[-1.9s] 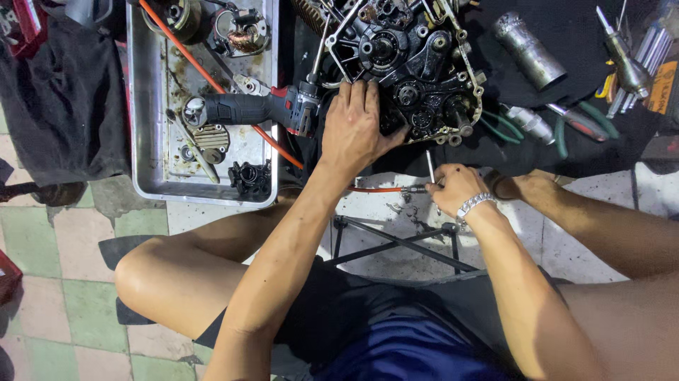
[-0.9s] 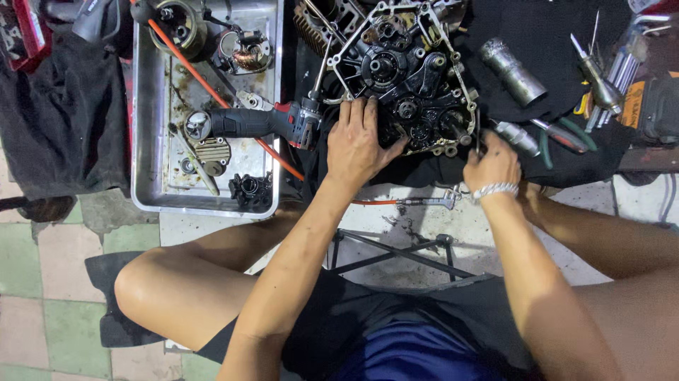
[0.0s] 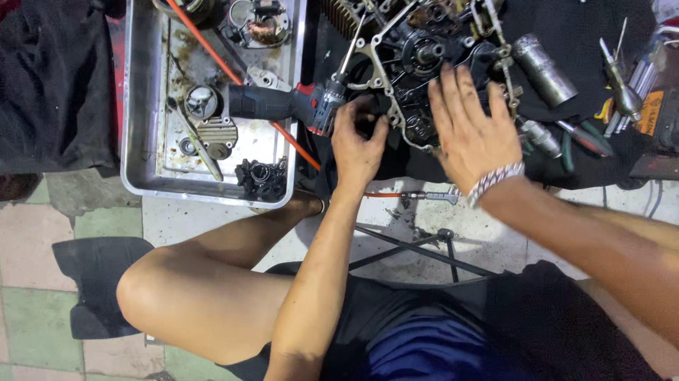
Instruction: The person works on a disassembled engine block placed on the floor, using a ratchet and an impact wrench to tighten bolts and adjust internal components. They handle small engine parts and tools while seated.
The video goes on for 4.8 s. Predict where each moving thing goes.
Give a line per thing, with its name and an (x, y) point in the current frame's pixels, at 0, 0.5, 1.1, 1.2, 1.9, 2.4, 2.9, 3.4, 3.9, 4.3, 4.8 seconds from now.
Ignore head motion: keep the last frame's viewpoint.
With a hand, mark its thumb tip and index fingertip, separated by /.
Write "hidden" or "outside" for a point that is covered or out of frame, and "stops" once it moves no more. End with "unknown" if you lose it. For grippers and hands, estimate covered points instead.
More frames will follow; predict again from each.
open engine crankcase: (443, 70) (440, 73) (441, 72) (440, 72) (439, 76) (441, 71) (439, 73) (438, 80) (435, 79) (435, 82) (422, 89)
left hand: (384, 117)/(370, 98) (385, 118)/(380, 105) (386, 119)/(382, 105) (386, 119)/(382, 106) (423, 131)/(385, 104) (419, 130)/(384, 102) (421, 130)/(385, 103) (403, 124)/(402, 87) (415, 104)/(402, 86) (444, 103)/(428, 93) (455, 97)/(437, 93)
right hand: (435, 148)/(436, 81) (430, 140)/(426, 75) (438, 120)/(427, 77) (435, 125)/(423, 77) (428, 147)/(419, 84) (426, 147)/(421, 78) (430, 145)/(421, 76) (451, 132)/(434, 73) (476, 65)/(507, 66) (504, 85)/(532, 84) (491, 119)/(495, 95)

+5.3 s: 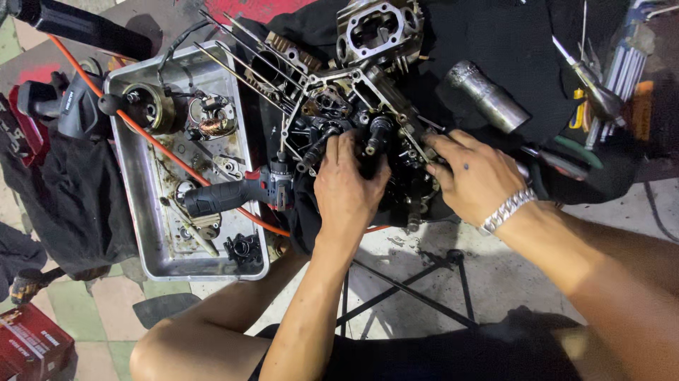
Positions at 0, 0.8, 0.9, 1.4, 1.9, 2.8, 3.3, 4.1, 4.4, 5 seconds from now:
open engine crankcase: (361, 140) (359, 128) (357, 127) (358, 124) (359, 122) (345, 155) stops
left hand: (384, 159)/(360, 138) (392, 146)/(367, 126) (390, 138)/(367, 123) (387, 146)/(368, 123) (387, 136)/(369, 121) (357, 233)/(366, 222) (403, 243)/(413, 236) (389, 237)/(401, 200) (388, 244)/(391, 209) (364, 229)/(365, 215)
right hand: (432, 167)/(432, 139) (428, 169)/(429, 141) (427, 167)/(427, 139) (430, 166)/(430, 139) (430, 163)/(429, 136) (542, 186)/(579, 151) (509, 196)/(535, 155) (451, 256)/(415, 210) (455, 243)/(417, 207) (390, 229)/(376, 212)

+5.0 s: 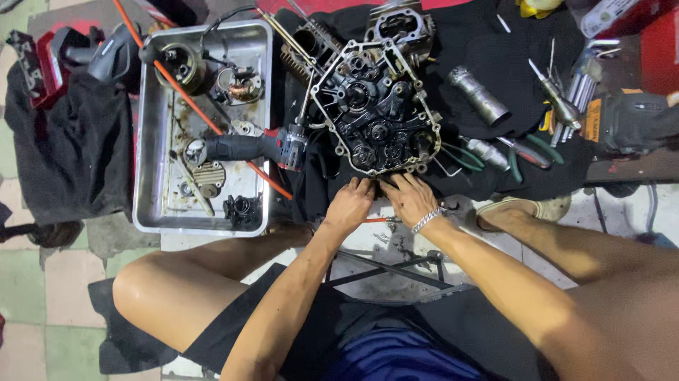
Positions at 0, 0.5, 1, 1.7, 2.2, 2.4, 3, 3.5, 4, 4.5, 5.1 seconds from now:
left hand: (367, 198)/(369, 186) (365, 197)/(369, 191) (367, 211)/(367, 191) (384, 222)/(372, 202) (364, 174)/(358, 146) (357, 164)/(360, 142) (344, 154)/(364, 146) (347, 153)/(365, 146) (349, 155)/(369, 149) stops
right hand: (390, 197)/(380, 181) (395, 192)/(388, 180) (405, 225)/(400, 180) (404, 225)/(398, 182) (399, 228)/(397, 185) (394, 217)/(408, 183) (420, 188)/(443, 143) (422, 188)/(445, 142) (420, 190)/(443, 144) (384, 170)/(388, 162) (377, 164)/(387, 154)

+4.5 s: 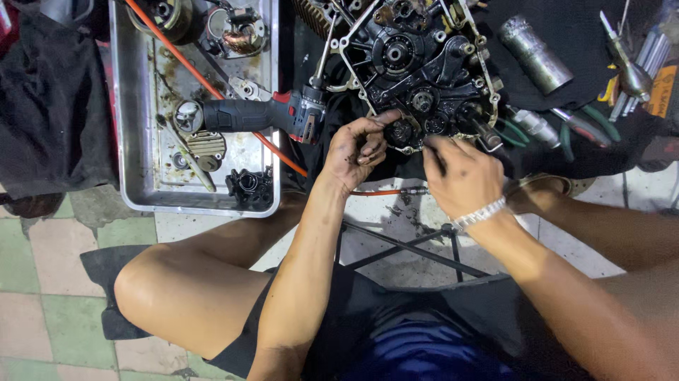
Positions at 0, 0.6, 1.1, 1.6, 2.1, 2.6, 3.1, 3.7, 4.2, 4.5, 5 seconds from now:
small black rag: (335, 142) (335, 142) (335, 142) (335, 142) (335, 142) (335, 142) (335, 142) (343, 134) (349, 134) (352, 138) (383, 245)
left hand: (377, 125)/(399, 116) (378, 128)/(402, 117) (375, 126)/(388, 116) (375, 162)/(372, 156) (380, 170)/(379, 157) (383, 175)/(374, 148) (385, 168)/(370, 160) (341, 167)/(337, 158) (353, 162)/(357, 137) (359, 163)/(353, 141) (369, 226)/(376, 219)
right hand: (426, 149)/(429, 139) (411, 139)/(425, 127) (410, 144)/(418, 136) (423, 194)/(419, 156) (423, 172)/(422, 159) (425, 172)/(425, 151) (423, 174)/(426, 151) (423, 178)/(427, 150) (423, 179)/(427, 153) (424, 177)/(429, 155) (384, 198)/(375, 186)

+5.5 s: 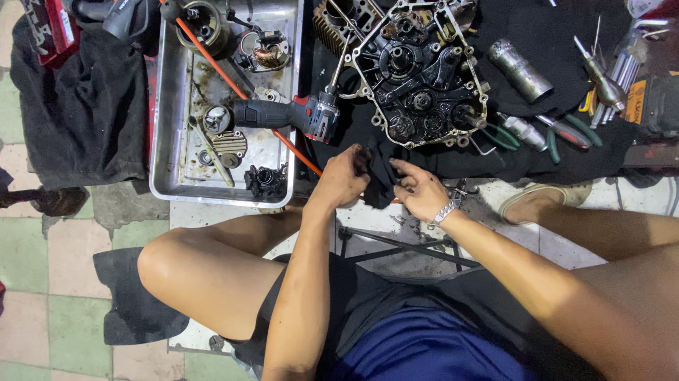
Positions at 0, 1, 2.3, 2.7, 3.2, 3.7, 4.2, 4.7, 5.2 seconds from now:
gray and red cordless impact driver: (294, 114) (294, 114) (317, 144) (477, 227) (414, 195) (342, 163) (341, 139) (348, 143) (347, 129)
small black rag: (379, 175) (362, 145) (352, 133) (352, 133) (352, 133) hidden hidden hidden hidden
left hand: (367, 180)/(364, 153) (368, 174)/(364, 142) (315, 170)/(301, 121) (387, 214)/(381, 194) (385, 220)/(381, 196) (346, 191)/(321, 171) (341, 169)/(318, 141) (363, 165)/(331, 133) (380, 166)/(364, 133)
right hand: (397, 192)/(394, 164) (385, 196)/(382, 164) (368, 218)/(375, 183) (436, 241)/(449, 221) (386, 210)/(399, 195) (342, 196)/(348, 168) (363, 214)/(366, 196) (377, 215)/(380, 200) (408, 196)/(413, 174)

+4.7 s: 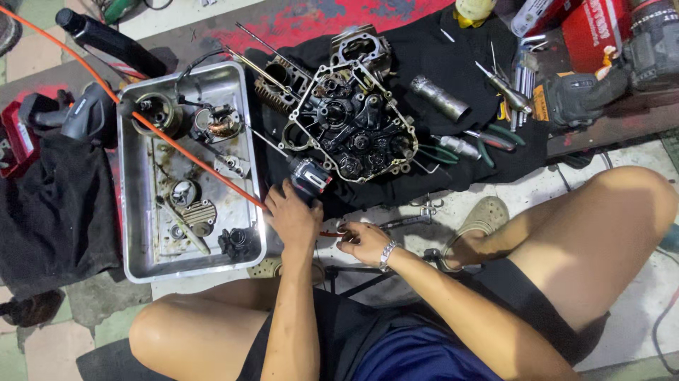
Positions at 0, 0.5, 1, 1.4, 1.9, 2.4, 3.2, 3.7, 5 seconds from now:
gray and red cordless impact driver: (303, 186) (299, 174) (285, 179) (285, 179) (285, 179) hidden hidden hidden hidden
black and yellow cordless impact wrench: (23, 310) (23, 310) (23, 310) (23, 310) (23, 310) (23, 310) outside outside (54, 54)
left hand: (318, 204)/(284, 181) (331, 202)/(312, 176) (303, 196)/(294, 177) (217, 250)/(216, 237) outside outside outside outside outside
right hand: (340, 247)/(341, 232) (362, 224)/(364, 203) (333, 239)/(337, 221) (265, 273)/(273, 237) outside outside outside outside (71, 82)/(78, 47)

